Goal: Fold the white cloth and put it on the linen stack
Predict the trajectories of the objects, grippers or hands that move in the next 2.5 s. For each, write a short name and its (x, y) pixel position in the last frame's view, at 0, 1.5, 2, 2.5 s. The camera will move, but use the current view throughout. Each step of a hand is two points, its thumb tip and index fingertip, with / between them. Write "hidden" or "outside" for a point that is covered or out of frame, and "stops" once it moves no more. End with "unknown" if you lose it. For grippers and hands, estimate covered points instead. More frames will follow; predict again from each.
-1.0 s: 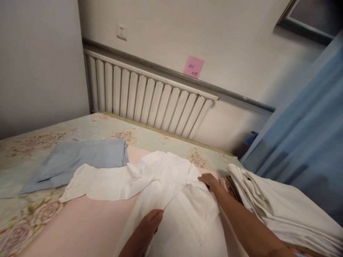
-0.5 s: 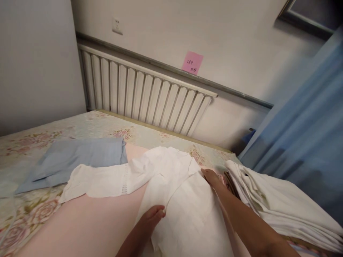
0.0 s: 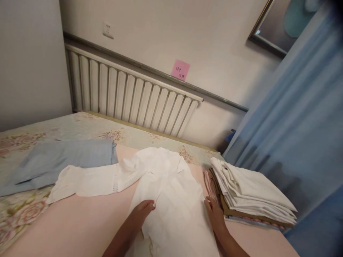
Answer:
left hand: (154, 202)/(156, 202) (154, 215)/(157, 204) stops
right hand: (207, 200)/(205, 198) (207, 208)/(206, 200) stops

